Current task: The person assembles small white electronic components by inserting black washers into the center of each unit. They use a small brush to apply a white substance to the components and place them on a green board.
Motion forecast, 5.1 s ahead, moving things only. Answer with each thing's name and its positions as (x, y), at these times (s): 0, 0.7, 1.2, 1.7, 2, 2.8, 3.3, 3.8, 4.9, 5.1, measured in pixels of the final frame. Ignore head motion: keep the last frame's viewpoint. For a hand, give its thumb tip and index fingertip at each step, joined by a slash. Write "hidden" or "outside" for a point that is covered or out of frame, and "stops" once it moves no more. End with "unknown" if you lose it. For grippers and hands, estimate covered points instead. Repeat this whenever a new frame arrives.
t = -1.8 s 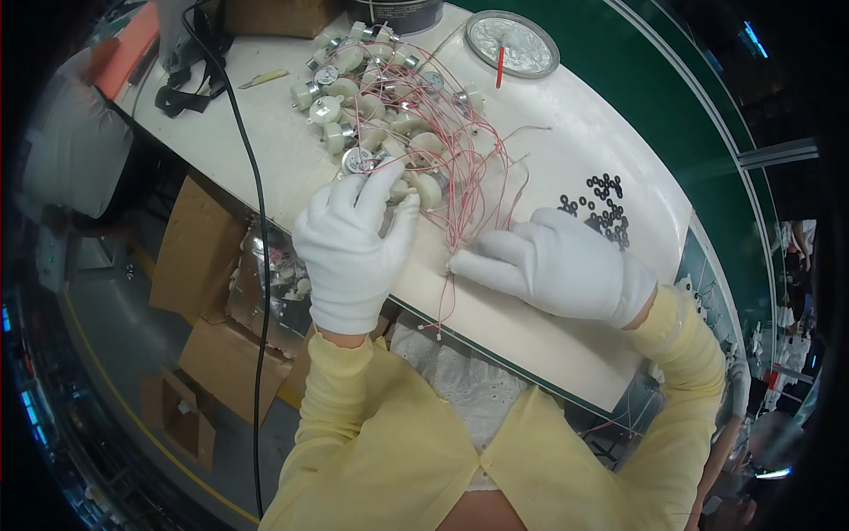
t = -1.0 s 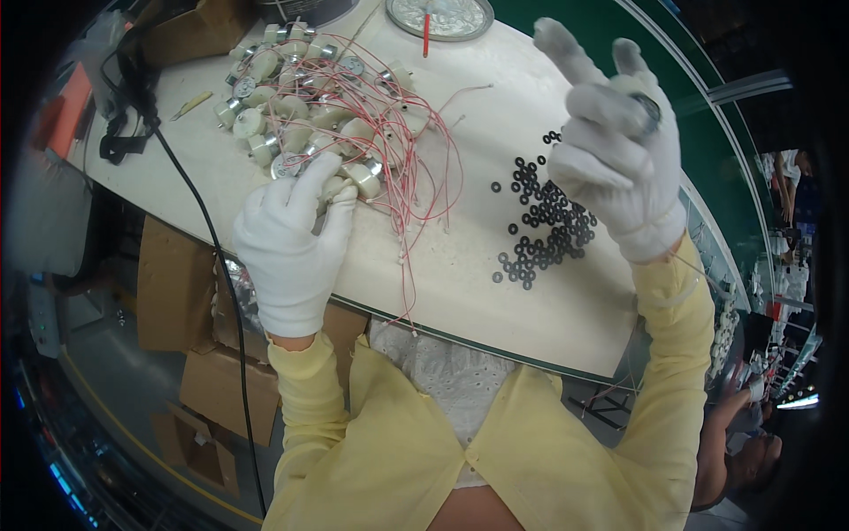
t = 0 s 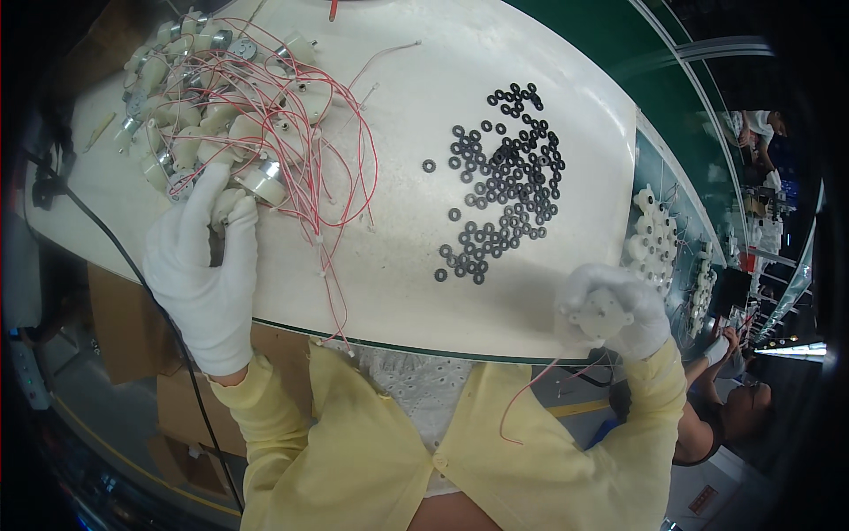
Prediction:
small white motor with red wires: (597, 316) (551, 290) (506, 297) (521, 323) (523, 314) (612, 337) (650, 319) (637, 311) hidden hidden
left hand: (243, 203)/(224, 164) (247, 210)/(227, 166) (249, 210)/(227, 166) (247, 206)/(228, 167) (242, 203)/(222, 165) (221, 204)/(207, 159) (186, 213)/(170, 172) (178, 216)/(165, 174) (232, 216)/(210, 180) (242, 209)/(220, 173)
right hand: (641, 280)/(561, 305) (559, 297)/(540, 261) (502, 313)/(505, 274) (520, 340)/(526, 316) (531, 312)/(534, 285) (619, 351)/(613, 304) (655, 324)/(653, 305) (650, 321)/(667, 297) (675, 240)/(684, 184) (471, 36)/outside

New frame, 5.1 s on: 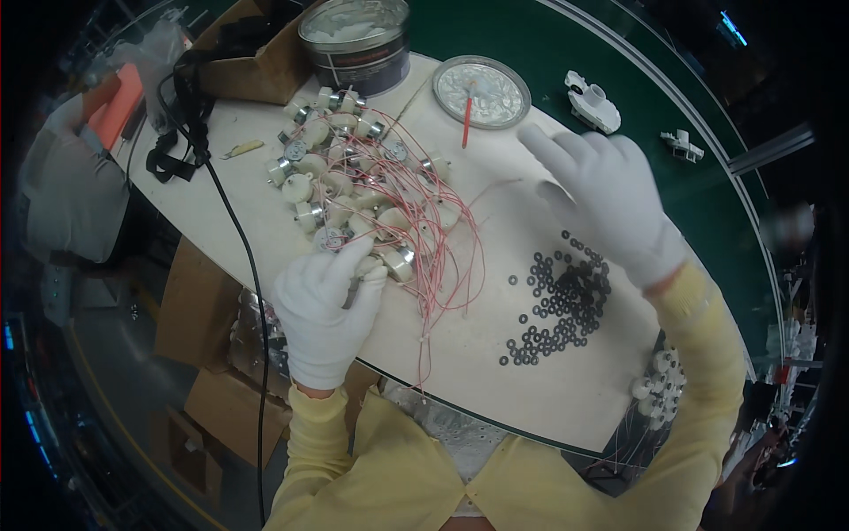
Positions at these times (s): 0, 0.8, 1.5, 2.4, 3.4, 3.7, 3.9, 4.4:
small red-handled brush: (468, 115) (485, 107) (502, 100) (523, 77) (505, 91) (534, 84) (590, 107) (724, 302)
right hand: (558, 187)/(539, 151) (494, 119)/(483, 106) (521, 103)/(509, 95) (544, 59)/(532, 66) (503, 77)/(511, 86) (554, 53)/(545, 72) (653, 77)/(618, 87) (780, 296)/(757, 288)

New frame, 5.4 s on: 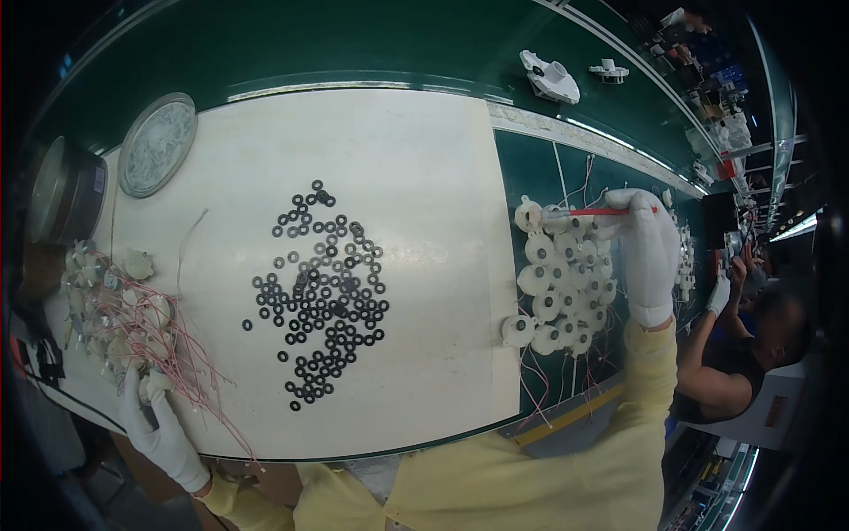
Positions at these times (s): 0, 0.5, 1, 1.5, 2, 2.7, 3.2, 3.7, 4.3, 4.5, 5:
small red-handled brush: (589, 212) (587, 213) (589, 216) (600, 214) (598, 211) (596, 219) (595, 217) (596, 223) (607, 213) (608, 216) (613, 224)
right hand: (639, 200)/(611, 197) (636, 199)/(606, 197) (636, 204)/(610, 201) (648, 203)/(620, 197) (632, 195)/(609, 192) (635, 210)/(611, 203) (633, 208)/(609, 201) (633, 214)/(610, 206) (648, 210)/(623, 202) (647, 212)/(623, 204) (650, 220)/(628, 212)

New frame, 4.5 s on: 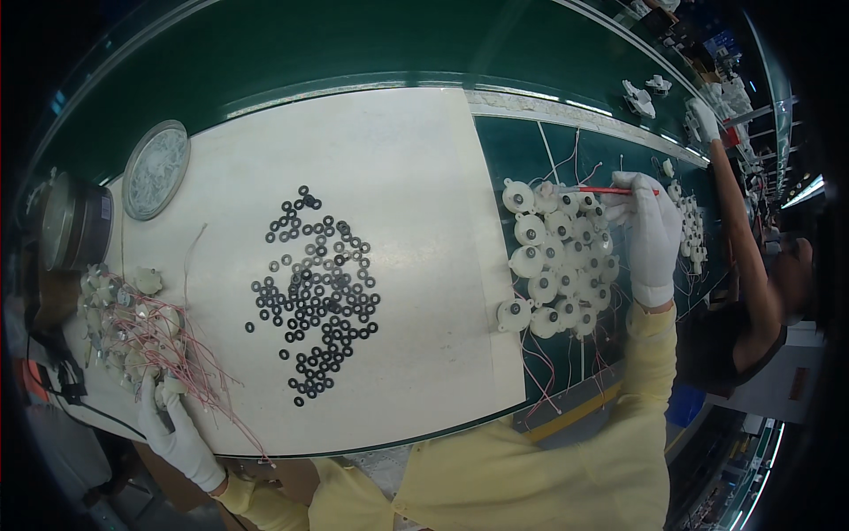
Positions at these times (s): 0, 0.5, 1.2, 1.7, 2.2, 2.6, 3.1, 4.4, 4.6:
small red-handled brush: (600, 190) (606, 197) (614, 204) (589, 232) (589, 233) (590, 234) (607, 240) (591, 236) (591, 236)
right hand: (639, 181)/(614, 176) (644, 189)/(621, 184) (653, 200)/(629, 191) (632, 219)/(606, 215) (632, 223)/(607, 219) (634, 223)/(610, 218) (652, 232)/(626, 226) (626, 208)/(611, 209) (626, 207)/(611, 209)

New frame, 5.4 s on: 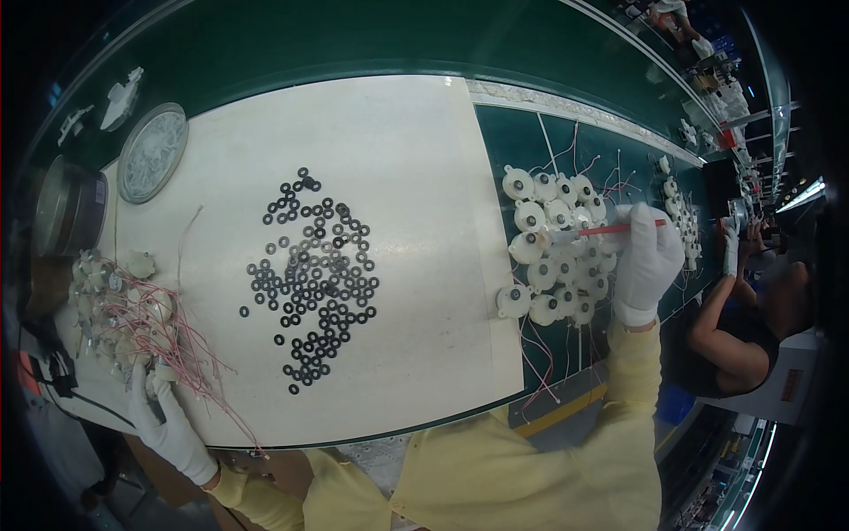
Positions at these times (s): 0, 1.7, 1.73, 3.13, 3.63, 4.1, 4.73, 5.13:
small red-handled brush: (600, 231) (606, 235) (609, 236) (608, 230) (612, 246) (598, 254) (596, 273) (598, 270)
right hand: (635, 206)/(622, 206) (645, 215)/(628, 215) (648, 218)/(631, 216) (644, 207)/(624, 211) (653, 222)/(630, 224) (635, 235)/(612, 234) (629, 274)/(616, 264) (635, 270)/(618, 260)

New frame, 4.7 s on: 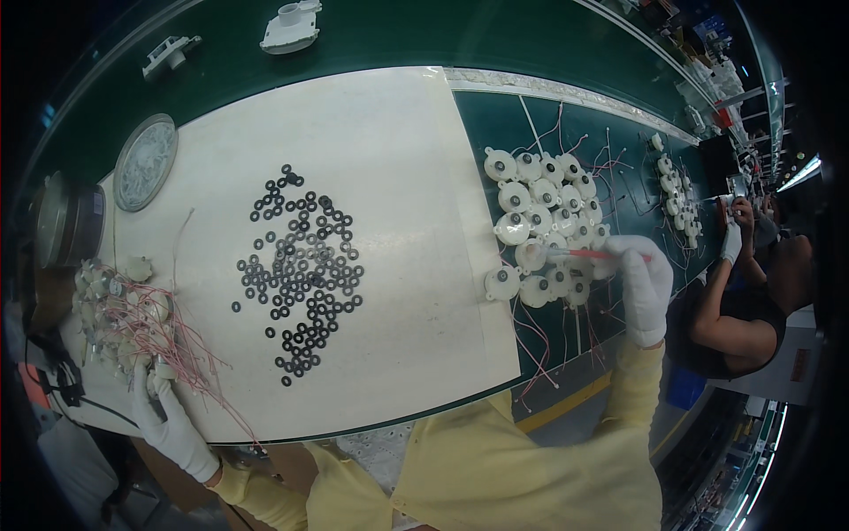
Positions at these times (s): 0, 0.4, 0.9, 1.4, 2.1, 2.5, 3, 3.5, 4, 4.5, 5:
small red-handled brush: (590, 254) (591, 250) (596, 253) (602, 255) (589, 228) (597, 246) (591, 250) (596, 257) (566, 272) (566, 271) (574, 271)
right hand: (624, 253)/(610, 243) (630, 248)/(612, 239) (633, 250)/(616, 242) (641, 257)/(625, 247) (622, 203)/(603, 208) (636, 224)/(617, 229) (634, 242)/(614, 236) (635, 254)/(618, 246) (612, 265)/(589, 257) (608, 261)/(587, 257) (624, 262)/(601, 256)

